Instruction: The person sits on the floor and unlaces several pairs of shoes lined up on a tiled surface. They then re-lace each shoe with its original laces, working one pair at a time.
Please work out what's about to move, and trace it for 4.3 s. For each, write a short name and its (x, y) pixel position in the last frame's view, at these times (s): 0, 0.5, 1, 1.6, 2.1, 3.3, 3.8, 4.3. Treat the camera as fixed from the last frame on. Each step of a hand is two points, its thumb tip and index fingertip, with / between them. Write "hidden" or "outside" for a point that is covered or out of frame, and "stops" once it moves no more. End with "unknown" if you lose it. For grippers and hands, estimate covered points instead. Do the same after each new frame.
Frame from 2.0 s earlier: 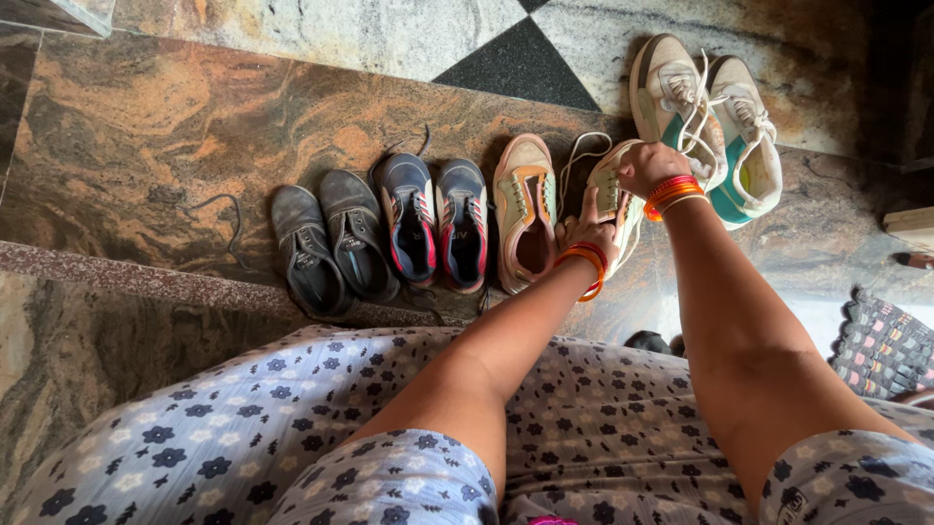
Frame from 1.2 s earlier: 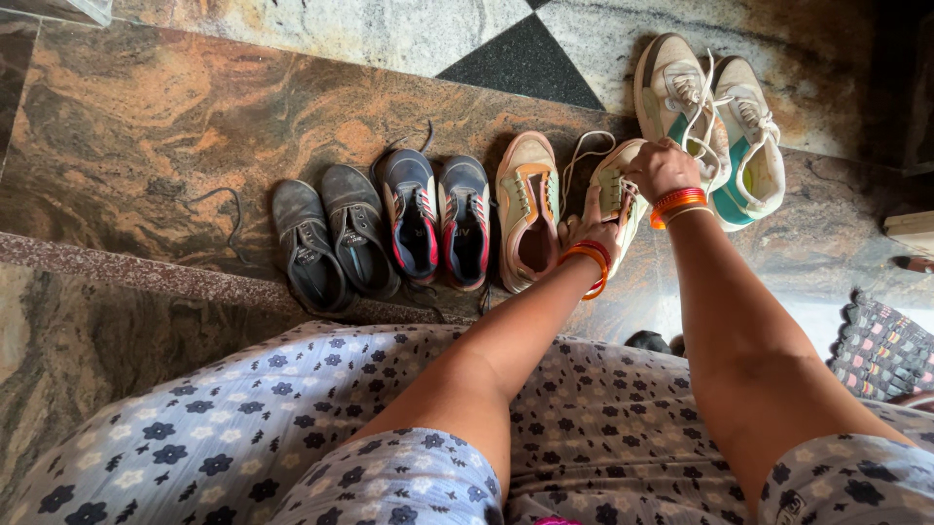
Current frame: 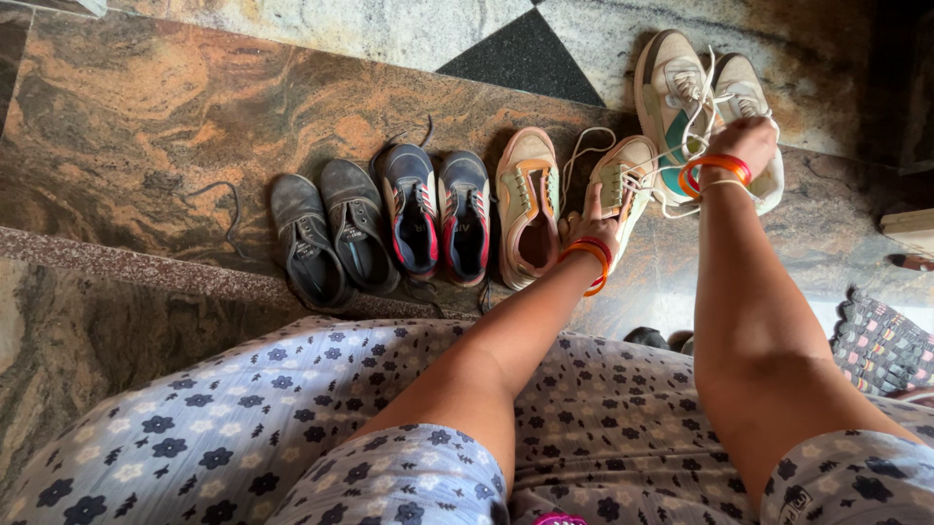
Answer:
white shoelace: (657, 184) (660, 183) (646, 184) (664, 208) (645, 191) (661, 212) (644, 209) (641, 211)
left hand: (608, 224)/(593, 182) (606, 222)/(592, 185) (605, 229)/(589, 189) (610, 233)/(616, 220) (602, 245)/(614, 235) (614, 231)/(606, 187) (604, 239)/(615, 228) (600, 238)/(622, 186)
right hand: (752, 118)/(738, 125) (750, 154)/(753, 142) (645, 153)/(655, 162) (706, 163)/(707, 164) (638, 181)/(661, 187) (662, 198)/(693, 183) (632, 183)/(637, 176) (633, 180)/(637, 173)

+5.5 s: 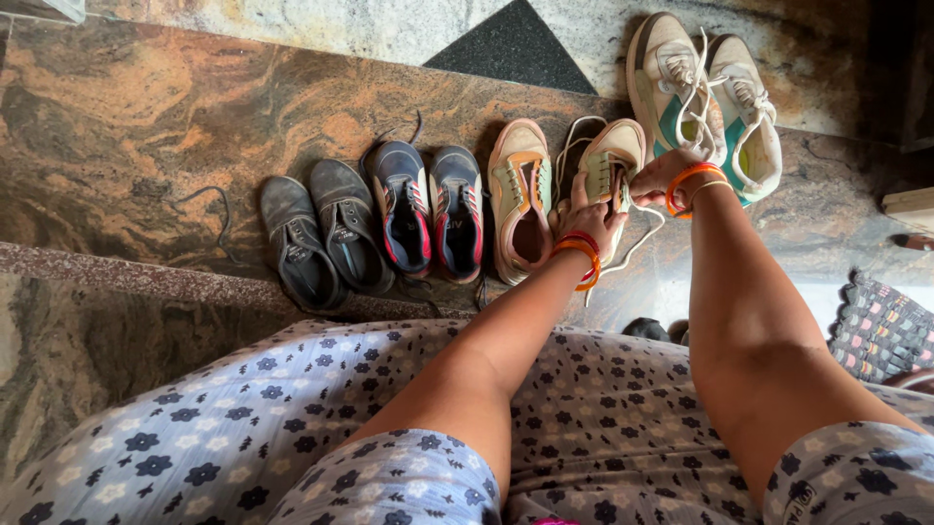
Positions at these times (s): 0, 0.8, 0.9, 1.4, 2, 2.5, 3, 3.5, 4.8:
white shoelace: (642, 209) (640, 199) (641, 198) (632, 199) (643, 192) (618, 159) (614, 153) (615, 155) (608, 164)
left hand: (624, 213)/(608, 208) (606, 221)/(605, 213) (609, 217)/(604, 198) (609, 233)/(619, 182) (608, 235)/(628, 179) (634, 180)/(586, 169) (601, 222)/(625, 176) (606, 221)/(630, 174) (619, 231)/(621, 213)
right hand: (637, 193)/(637, 193) (626, 173)/(636, 161) (623, 176)/(631, 163) (630, 164)/(633, 165) (629, 177)/(646, 159) (614, 103)/(611, 101) (623, 156)/(637, 147) (598, 100)/(595, 97) (609, 106)/(601, 73)

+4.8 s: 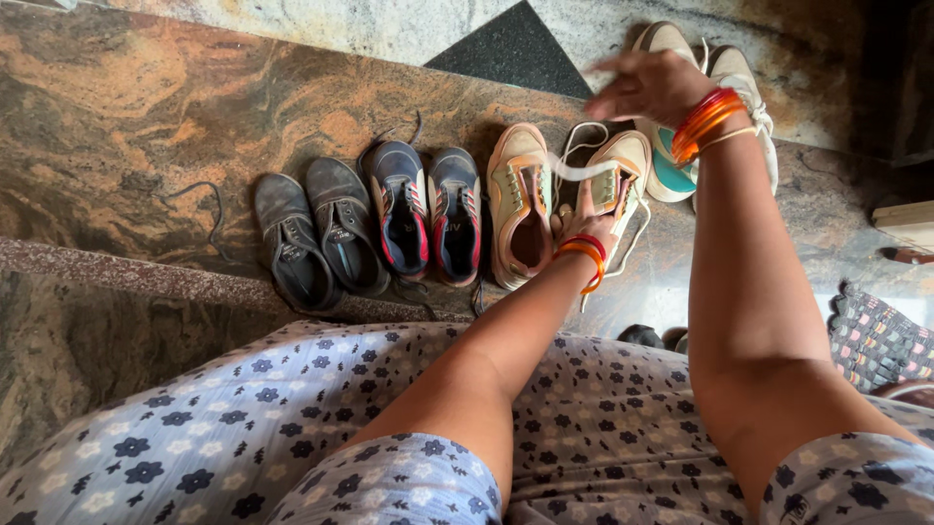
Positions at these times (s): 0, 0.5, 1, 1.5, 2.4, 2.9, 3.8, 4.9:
white shoelace: (609, 169) (609, 181) (610, 173) (611, 171) (620, 170) (621, 169) (606, 148) (623, 238)
left hand: (615, 236)/(618, 218) (612, 238)/(610, 221) (612, 236)/(617, 218) (602, 233)/(629, 190) (604, 242)/(617, 212) (607, 238)/(620, 210) (606, 233)/(598, 228) (605, 234)/(593, 224)
right hand: (611, 111)/(604, 79) (618, 167)/(621, 161) (680, 137)/(680, 140) (612, 159)/(626, 142) (612, 167)/(621, 152) (623, 156)/(622, 160) (679, 139)/(670, 133) (663, 222)/(684, 221)

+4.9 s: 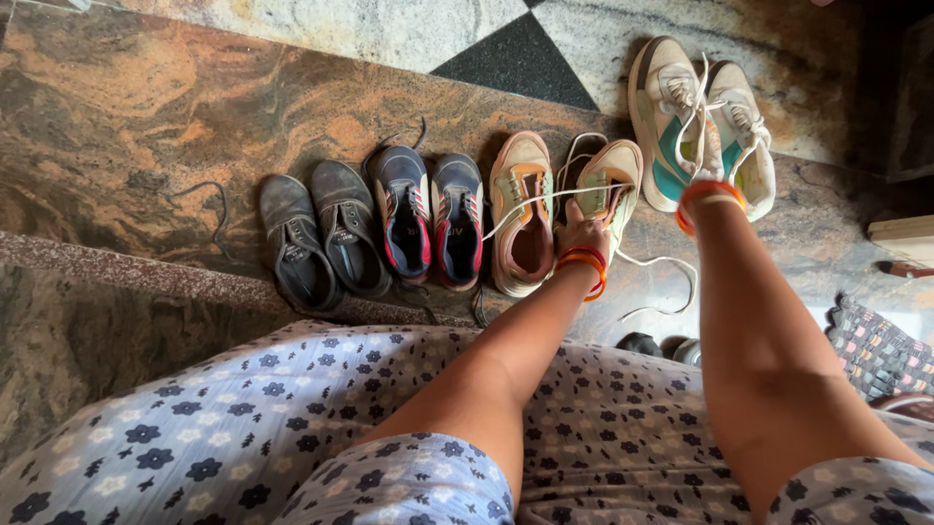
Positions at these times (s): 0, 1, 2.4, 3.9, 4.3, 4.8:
beige and mint sneaker with orange trim: (604, 201) (601, 199) (586, 196) (613, 270) stops
white shoelace: (625, 233) (676, 269) (663, 292) (620, 169) (653, 74) (626, 176)
left hand: (606, 231)/(594, 219) (597, 221)/(587, 200) (597, 211)/(581, 189) (692, 81)/(690, 54) (590, 10)/outside (634, 86)/(638, 78)
right hand: (666, 218)/(688, 217) (708, 286)/(725, 282) (671, 275)/(676, 273) (680, 126)/(645, 65) (677, 68)/(674, 78) (638, 250)/(626, 250)

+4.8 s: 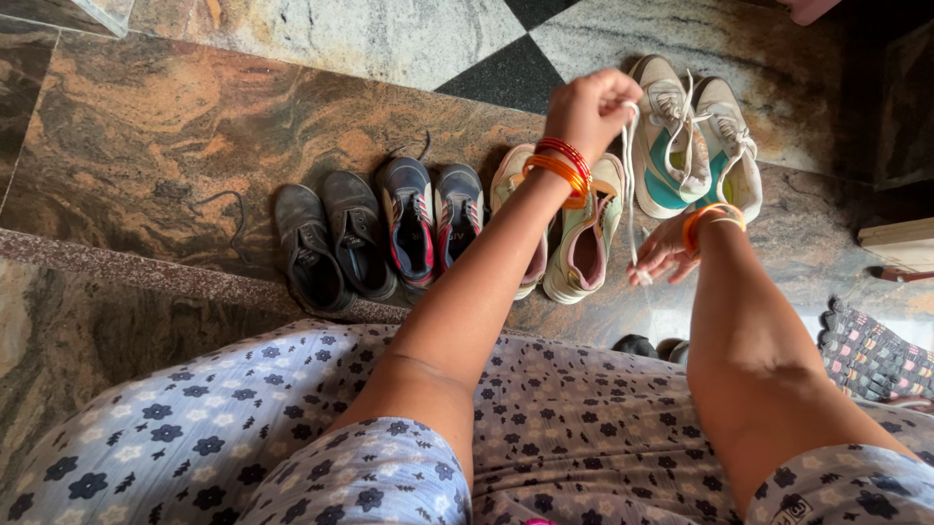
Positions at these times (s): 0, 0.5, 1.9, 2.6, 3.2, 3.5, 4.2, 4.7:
beige and mint sneaker with orange trim: (587, 236) (587, 236) (587, 236) (587, 236) (587, 236) (587, 236) (609, 232) (603, 229)
white and teal sneaker: (668, 139) (668, 139) (668, 139) (668, 139) (668, 139) (668, 139) (688, 136) (703, 183)
white and teal sneaker: (730, 153) (730, 153) (730, 153) (730, 153) (730, 153) (730, 153) (757, 154) (791, 243)
white shoelace: (630, 190) (650, 238) (723, 100) (770, 82) (632, 244) (622, 266) (609, 314) (609, 314)
left hand: (634, 104)/(638, 97) (637, 192)/(641, 195) (683, 87)/(682, 102) (698, 142)/(709, 138) (625, 324)/(622, 308) (611, 323)/(610, 308) (645, 290)/(650, 255) (606, 267)/(605, 233)
right hand: (644, 263)/(634, 263) (649, 196)/(650, 189) (693, 114)/(687, 83) outside (646, 182)/(649, 180) (628, 195)/(628, 189) (677, 188)/(698, 161) (707, 228)/(744, 229)

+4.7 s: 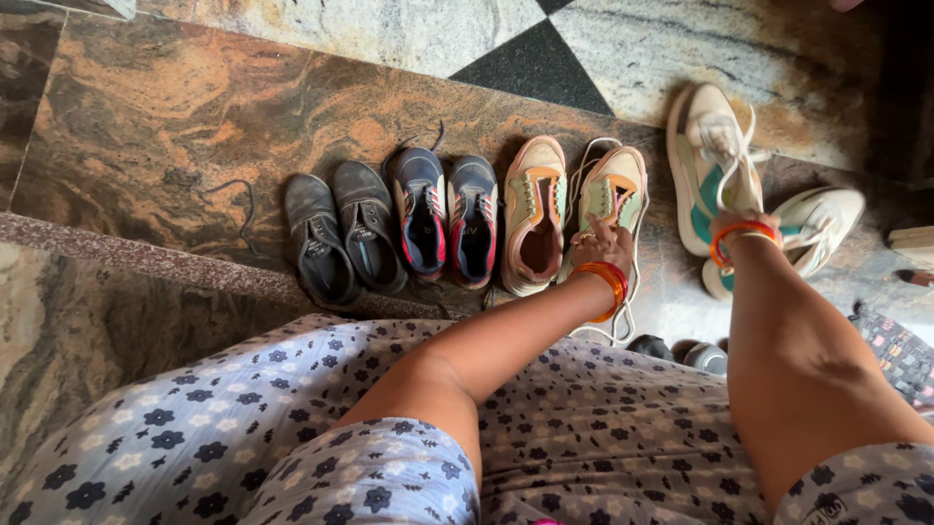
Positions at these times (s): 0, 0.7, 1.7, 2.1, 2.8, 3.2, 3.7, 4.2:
beige and mint sneaker with orange trim: (534, 216) (534, 216) (520, 206) (510, 193) (506, 182) (506, 185) (520, 218) (520, 218)
white and teal sneaker: (714, 168) (768, 225) (723, 237) stops
white and teal sneaker: (804, 230) (834, 262) (792, 270) (792, 270) (792, 270) (792, 270) hidden hidden
white shoelace: (579, 175) (579, 175) (579, 175) (579, 175) (538, 248) (534, 254) (664, 33) (685, 76)
left hand: (613, 258)/(613, 224) (625, 290)/(619, 226) (548, 252)/(552, 199) (539, 237)/(540, 184) (541, 229)/(544, 176) (544, 230)/(545, 177) (653, 78)/(666, 24) (642, 25)/(660, 21)
right hand: (717, 219)/(754, 220) (720, 241)/(765, 258) (596, 218)/(646, 166) (583, 186)/(604, 178) (555, 208)/(569, 205) (565, 202)/(567, 193) (724, 7)/(717, 9) (766, 10)/(763, 6)

